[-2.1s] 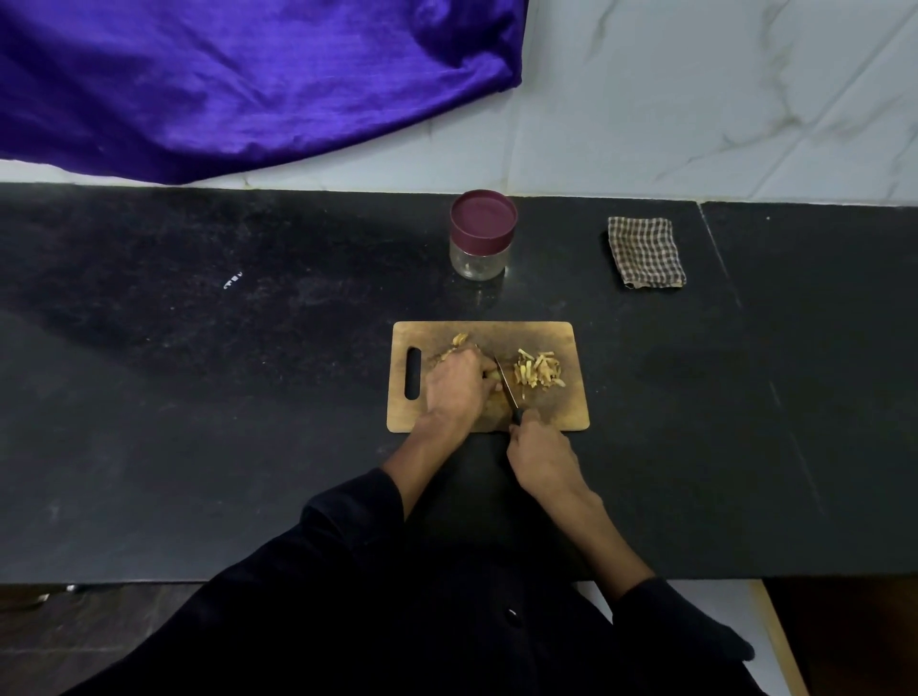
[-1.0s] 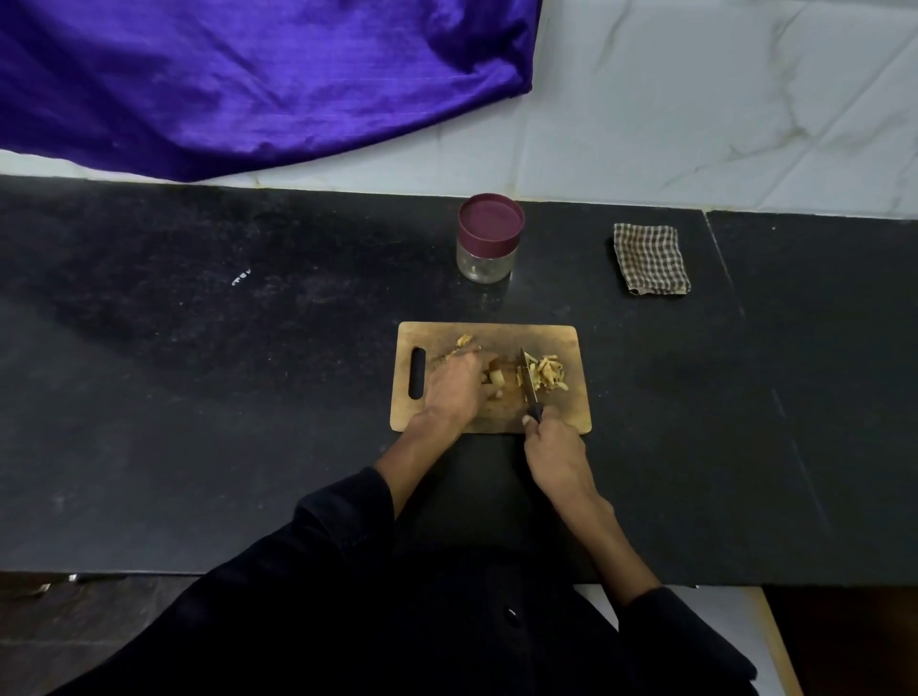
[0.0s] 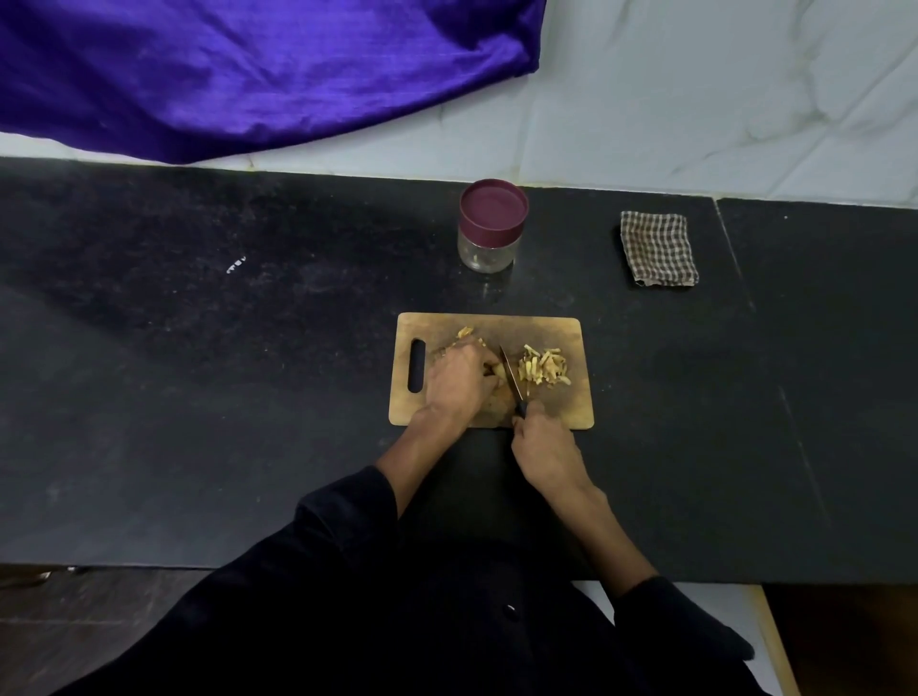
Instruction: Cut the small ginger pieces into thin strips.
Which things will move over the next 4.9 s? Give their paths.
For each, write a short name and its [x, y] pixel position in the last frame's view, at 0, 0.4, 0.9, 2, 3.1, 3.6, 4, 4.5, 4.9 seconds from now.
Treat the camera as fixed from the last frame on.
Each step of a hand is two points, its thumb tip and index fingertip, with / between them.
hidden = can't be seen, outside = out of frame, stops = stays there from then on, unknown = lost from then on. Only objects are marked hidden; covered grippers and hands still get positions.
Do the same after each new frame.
small knife with black handle: [516, 389] [521, 391] [517, 389] [521, 392] [522, 393] [533, 392] [531, 415] [534, 416] [518, 398]
right hand: [515, 415]/[519, 420] [519, 415]/[524, 422] [515, 415]/[519, 420] [518, 417]/[522, 425] [519, 419]/[525, 424] [523, 410]/[522, 420] [527, 432]/[528, 458] [533, 433]/[538, 458] [510, 417]/[518, 427]

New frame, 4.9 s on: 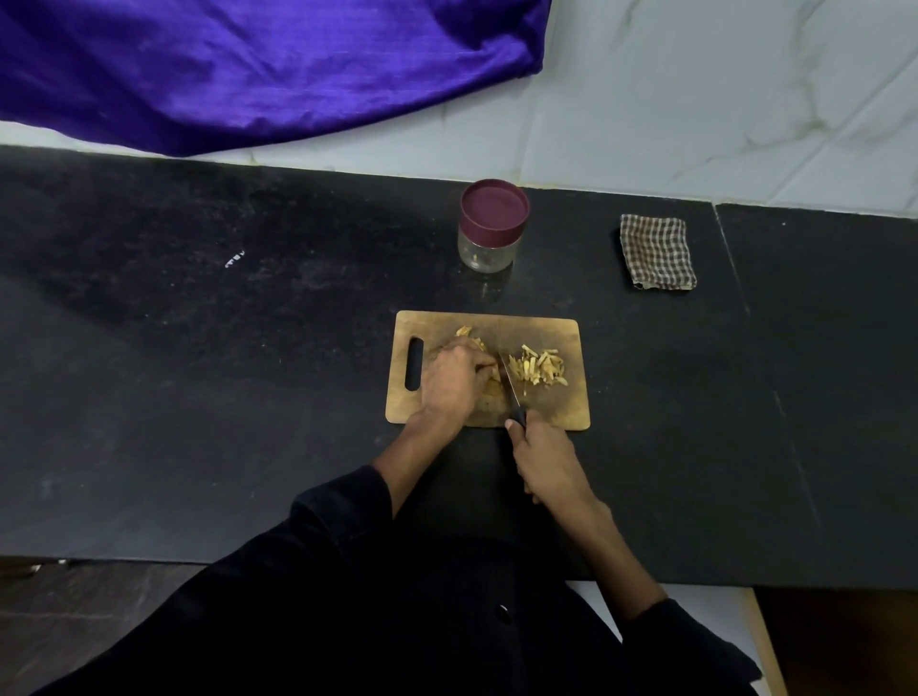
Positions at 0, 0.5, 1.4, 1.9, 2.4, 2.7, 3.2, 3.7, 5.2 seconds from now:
small knife with black handle: [515, 399] [511, 396] [514, 397] [509, 397] [506, 396] [522, 394] [510, 398] [506, 399] [538, 391]
right hand: [507, 417]/[515, 428] [507, 418]/[514, 424] [507, 415]/[514, 422] [504, 417]/[511, 424] [504, 421]/[511, 426] [511, 413]/[517, 422] [501, 421]/[509, 430] [502, 423]/[509, 429] [536, 415]/[543, 414]

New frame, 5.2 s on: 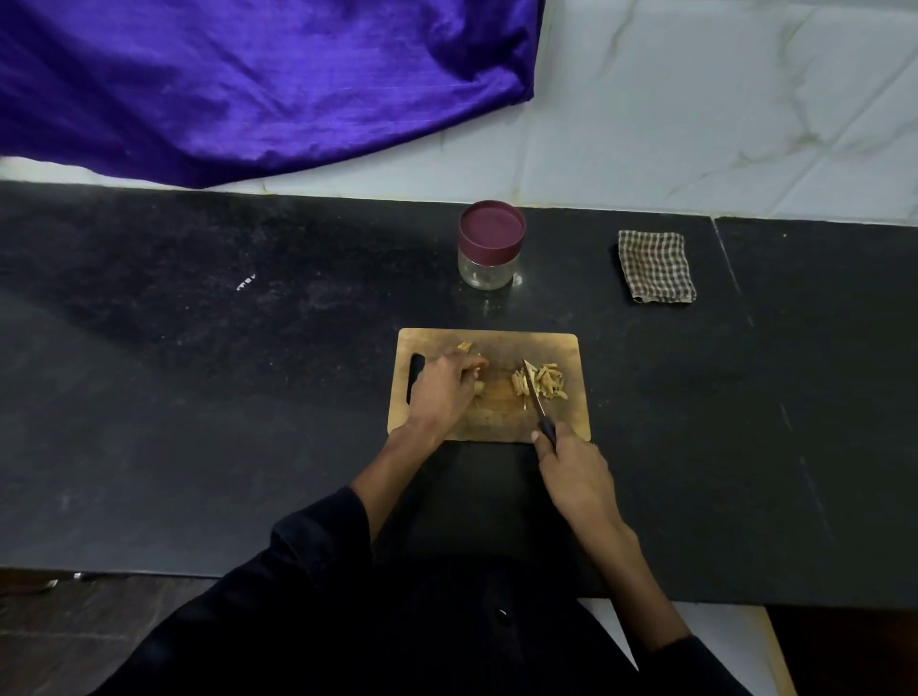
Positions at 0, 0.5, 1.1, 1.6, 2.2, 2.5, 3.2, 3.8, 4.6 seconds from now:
small knife with black handle: [538, 405] [547, 410] [546, 408] [528, 396] [519, 390] [518, 388] [519, 390] [521, 391] [530, 413]
left hand: [475, 373]/[489, 360] [499, 390]/[522, 361] [490, 378]/[517, 349] [445, 384]/[450, 365] [469, 392]/[480, 372] [467, 390]/[480, 376] [470, 362]/[483, 363] [477, 360]/[490, 355] [469, 375]/[474, 371]
right hand: [536, 428]/[544, 428] [541, 420]/[553, 415] [547, 421]/[552, 426] [533, 413]/[525, 417] [522, 407]/[518, 416] [521, 407]/[518, 415] [522, 407]/[520, 416] [526, 406]/[522, 415] [533, 427]/[533, 436]

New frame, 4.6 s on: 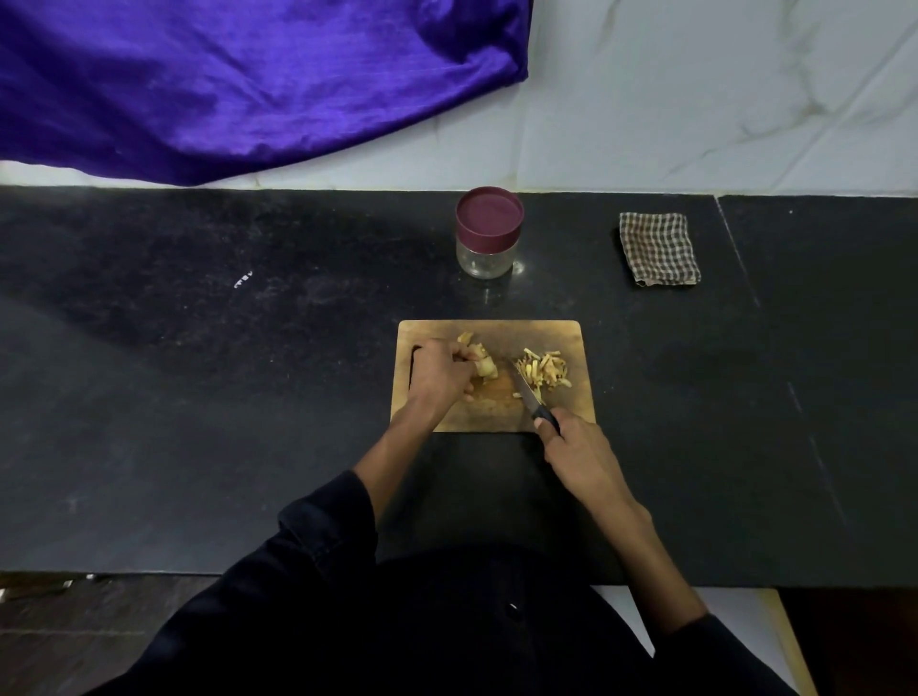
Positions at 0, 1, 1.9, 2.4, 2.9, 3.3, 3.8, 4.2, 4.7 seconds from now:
small knife with black handle: [532, 402] [531, 402] [530, 405] [532, 404] [526, 410] [524, 394] [514, 394] [512, 393] [523, 399]
left hand: [469, 365]/[475, 361] [483, 370]/[486, 373] [494, 361]/[488, 357] [482, 382]/[494, 355] [489, 385]/[503, 363] [493, 382]/[492, 363] [494, 380]/[495, 364] [489, 377]/[489, 365] [491, 376]/[488, 370]
right hand: [536, 416]/[536, 425] [537, 418]/[537, 427] [535, 420]/[533, 430] [539, 423]/[536, 427] [530, 424]/[532, 437] [524, 413]/[527, 415] [513, 415]/[519, 418] [512, 412]/[519, 414] [521, 422]/[527, 427]

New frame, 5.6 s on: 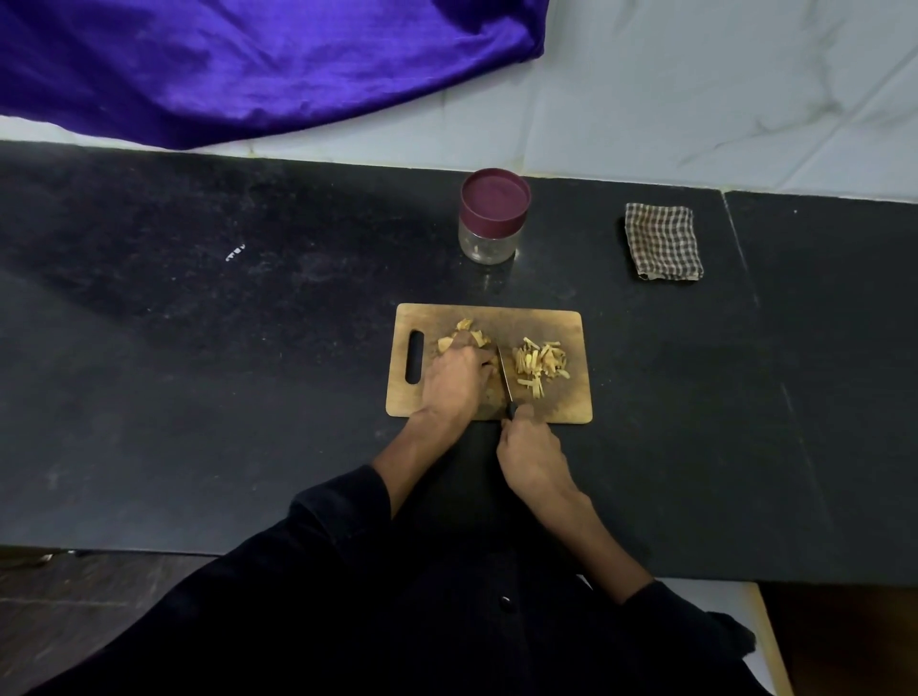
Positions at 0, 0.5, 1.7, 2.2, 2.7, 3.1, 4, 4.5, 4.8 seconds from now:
left hand: [489, 365]/[491, 352] [489, 364]/[491, 351] [484, 363]/[488, 344] [486, 362]/[489, 353] [487, 363]/[489, 354] [484, 362]/[487, 346] [484, 360]/[488, 355] [471, 356]/[486, 347] [473, 363]/[487, 348]

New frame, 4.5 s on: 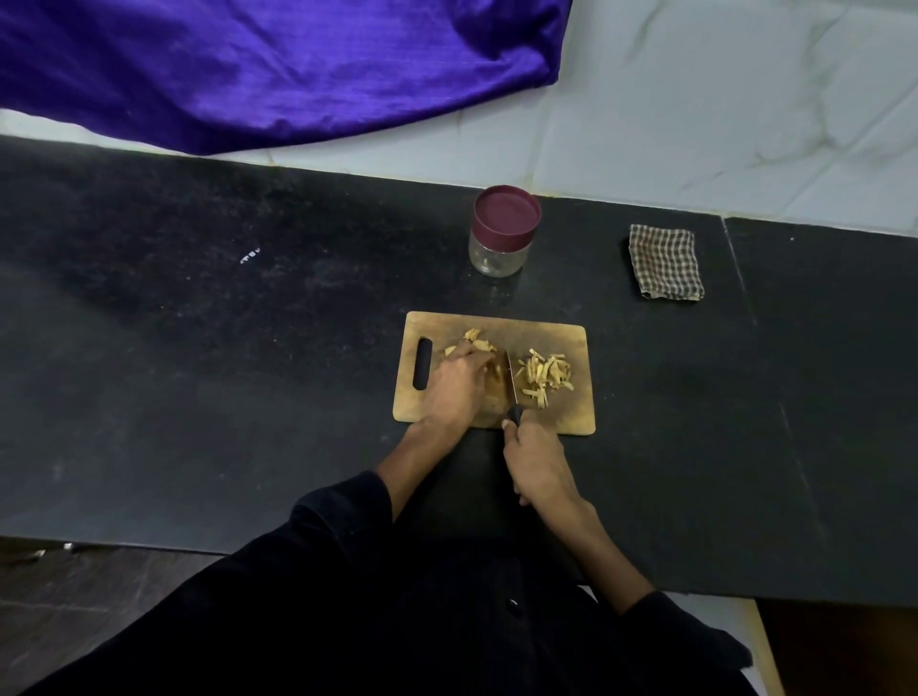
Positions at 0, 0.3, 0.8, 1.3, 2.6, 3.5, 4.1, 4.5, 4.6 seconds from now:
small ginger piece: hidden hidden hidden hidden [462, 368] [464, 364] [485, 365] [501, 366] [502, 368]
left hand: [478, 365]/[492, 357] [479, 372]/[493, 359] [480, 379]/[493, 362] [466, 371]/[479, 352] [461, 374]/[455, 366] [465, 366]/[463, 370] [485, 363]/[484, 370] [500, 365]/[499, 374] [498, 365]/[497, 374]
right hand: [504, 417]/[511, 424] [500, 419]/[508, 425] [503, 423]/[509, 430] [503, 423]/[509, 430] [514, 408]/[519, 420] [517, 409]/[519, 416] [523, 410]/[523, 419] [517, 415]/[521, 428] [514, 416]/[519, 429]

